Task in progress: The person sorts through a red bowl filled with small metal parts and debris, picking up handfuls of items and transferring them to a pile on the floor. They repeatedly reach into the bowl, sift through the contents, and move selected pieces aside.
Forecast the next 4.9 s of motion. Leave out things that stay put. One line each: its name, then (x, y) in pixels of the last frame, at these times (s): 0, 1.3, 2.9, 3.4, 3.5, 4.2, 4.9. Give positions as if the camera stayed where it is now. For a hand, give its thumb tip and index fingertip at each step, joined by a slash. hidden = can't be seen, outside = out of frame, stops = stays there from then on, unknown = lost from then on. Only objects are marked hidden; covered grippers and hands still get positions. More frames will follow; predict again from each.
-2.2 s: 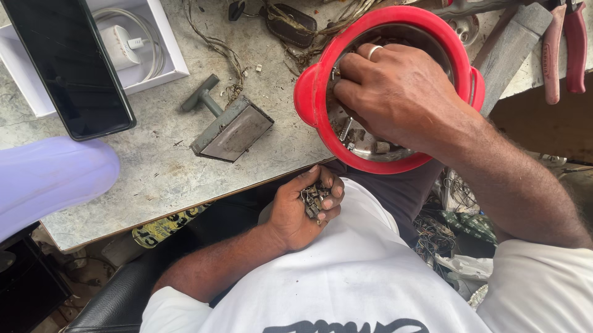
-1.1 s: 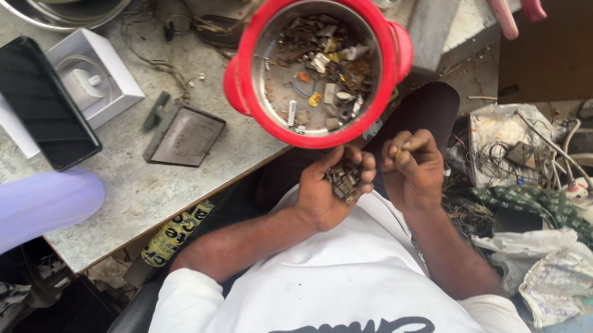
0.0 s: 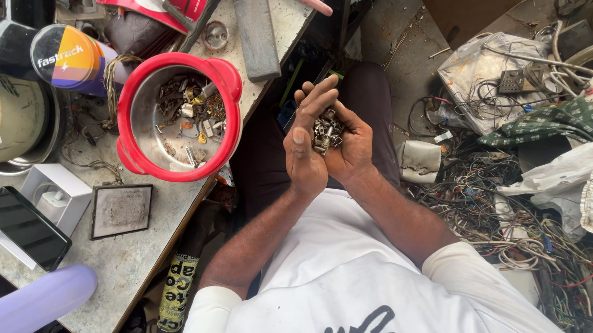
handful of small metal parts: (326, 132) (375, 107) (443, 88) hidden hidden hidden hidden
left hand: (297, 132)/(333, 99) outside outside (299, 191)/(289, 175) (258, 205)/(243, 195) (182, 201)/(179, 221) (187, 197)/(184, 220)
right hand: (344, 105)/(322, 94) (391, 88)/(382, 73) (465, 69)/(453, 72) (311, 50)/(310, 44) (234, 81)/(220, 80) (147, 131)/(129, 123) (145, 126)/(121, 124)

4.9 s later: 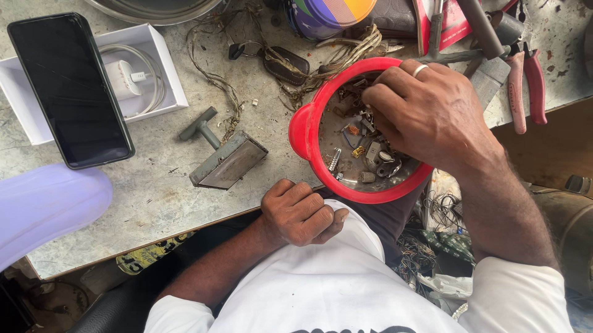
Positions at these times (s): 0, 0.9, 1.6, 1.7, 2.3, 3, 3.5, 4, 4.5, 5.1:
bunch of flat grey metal strips: hidden hidden (317, 177) (319, 176) (324, 184) (320, 185) (318, 182) (321, 185) (324, 187) (314, 195)
left hand: (346, 205)/(318, 216) (334, 215)/(310, 222) (269, 172)/(306, 136) (270, 172)/(306, 135) (301, 172)/(324, 147) (274, 180)/(317, 133) (276, 176)/(314, 137) (274, 172)/(314, 148) (277, 168)/(323, 131) (270, 168)/(311, 163)
right hand: (376, 114)/(368, 94) (368, 125)/(363, 111) (380, 91)/(371, 82) (379, 96)/(367, 82) (395, 90)/(403, 83) (391, 115)/(393, 99) (387, 134)/(385, 123) (385, 85)/(390, 86) (396, 111)/(403, 101) (430, 86)/(436, 76)

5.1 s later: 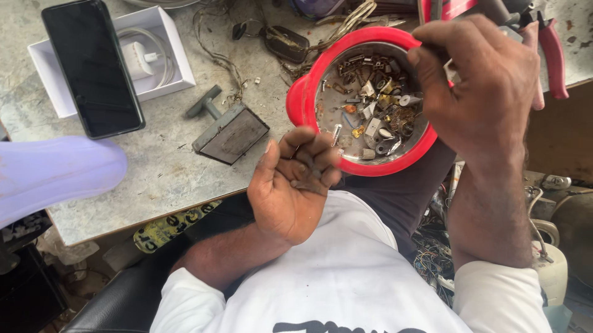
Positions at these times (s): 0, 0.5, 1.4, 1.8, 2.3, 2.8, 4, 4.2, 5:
bunch of flat grey metal strips: (309, 166) hidden hidden hidden hidden hidden hidden (323, 197) (345, 191)
pinch of tiny metal bits: hidden hidden hidden hidden hidden (395, 66) (403, 118) (437, 134) (469, 190)
left hand: (269, 142)/(306, 135) (271, 161)/(288, 185) (271, 162)/(289, 182) (272, 162)/(290, 184) (278, 162)/(293, 186) (279, 162)/(294, 186) (293, 164)/(308, 183) (315, 168)/(334, 180) (341, 176)/(353, 174)
right hand: (415, 54)/(419, 44) (387, 111)/(349, 83) (372, 79)/(368, 68) (356, 90)/(358, 79) (364, 98)/(346, 81) (386, 74)/(391, 63) (383, 126)/(385, 115) (421, 149)/(419, 137) (467, 200)/(475, 183)

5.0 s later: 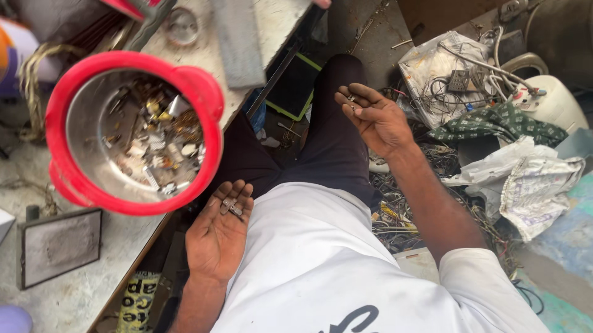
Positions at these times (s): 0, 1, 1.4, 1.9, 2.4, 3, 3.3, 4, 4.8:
bunch of flat grey metal strips: (232, 207) (259, 193) (313, 139) (334, 131) hidden hidden hidden hidden hidden
left hand: (214, 201)/(228, 187) (245, 177)/(259, 168) (292, 124)/(315, 111) (287, 150)/(308, 132) (233, 187)/(254, 169) (249, 229)/(272, 205) (212, 273)/(206, 250) (150, 273)/(154, 256) (142, 268)/(146, 254)
right hand: (358, 110)/(353, 89) (372, 8)/(366, 4) (353, 114)/(336, 99) (349, 113)/(333, 110) outside (412, 49)/(418, 37) (240, 110)/(219, 107) (153, 148)/(131, 141) (164, 149)/(150, 138)

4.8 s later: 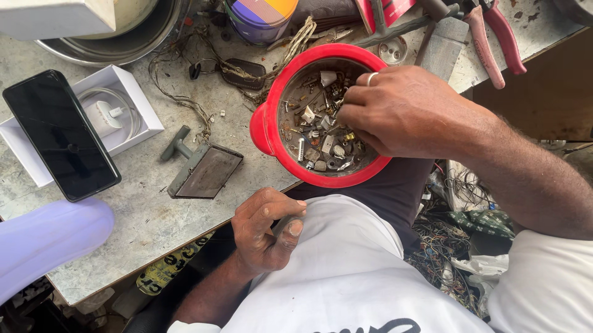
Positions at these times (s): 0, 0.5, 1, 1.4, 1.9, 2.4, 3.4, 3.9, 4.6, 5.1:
clump of dark and brass scrap pieces: (284, 225) (297, 194) (269, 210) (268, 214) (298, 210) (300, 220) (327, 212) (401, 205) (440, 205) outside
left hand: (301, 221)/(299, 209) (245, 189)/(287, 158) (245, 196)/(268, 185) (247, 199)/(269, 191) (276, 198)/(306, 189) (285, 198)/(305, 208) (318, 193)/(340, 195) (408, 184)/(425, 193) (421, 279)/(422, 276) (354, 208)/(341, 198)
right hand: (358, 133)/(354, 118) (338, 144)/(276, 138) (353, 97)/(342, 89) (348, 111)/(329, 90) (338, 187)/(317, 175) (325, 86)/(312, 75) (373, 230)/(357, 223) (446, 186)/(419, 167) (459, 181)/(452, 189) outside

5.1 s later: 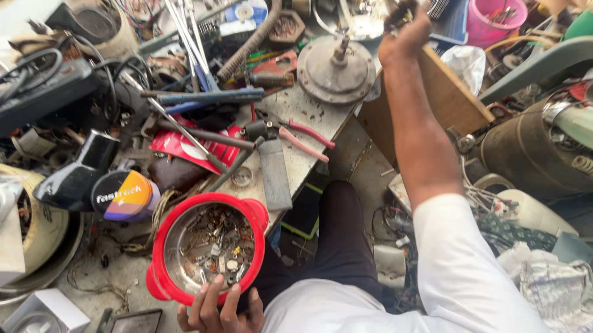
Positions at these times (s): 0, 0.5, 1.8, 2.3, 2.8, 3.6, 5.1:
small white-tipped metal piece: hidden hidden hidden hidden hidden (183, 258) (187, 316)
left hand: (252, 290)/(233, 291) (252, 288)/(234, 289) (229, 276)/(220, 273) (229, 274)/(221, 272) (191, 277)/(169, 275) (188, 264)/(175, 261) (192, 317)/outside
right hand: (430, 3)/(414, 2) outside (198, 219)/(192, 218) (203, 229)/(190, 220) (196, 245)/(178, 242) (198, 245)/(182, 242) (194, 216)/(182, 218)

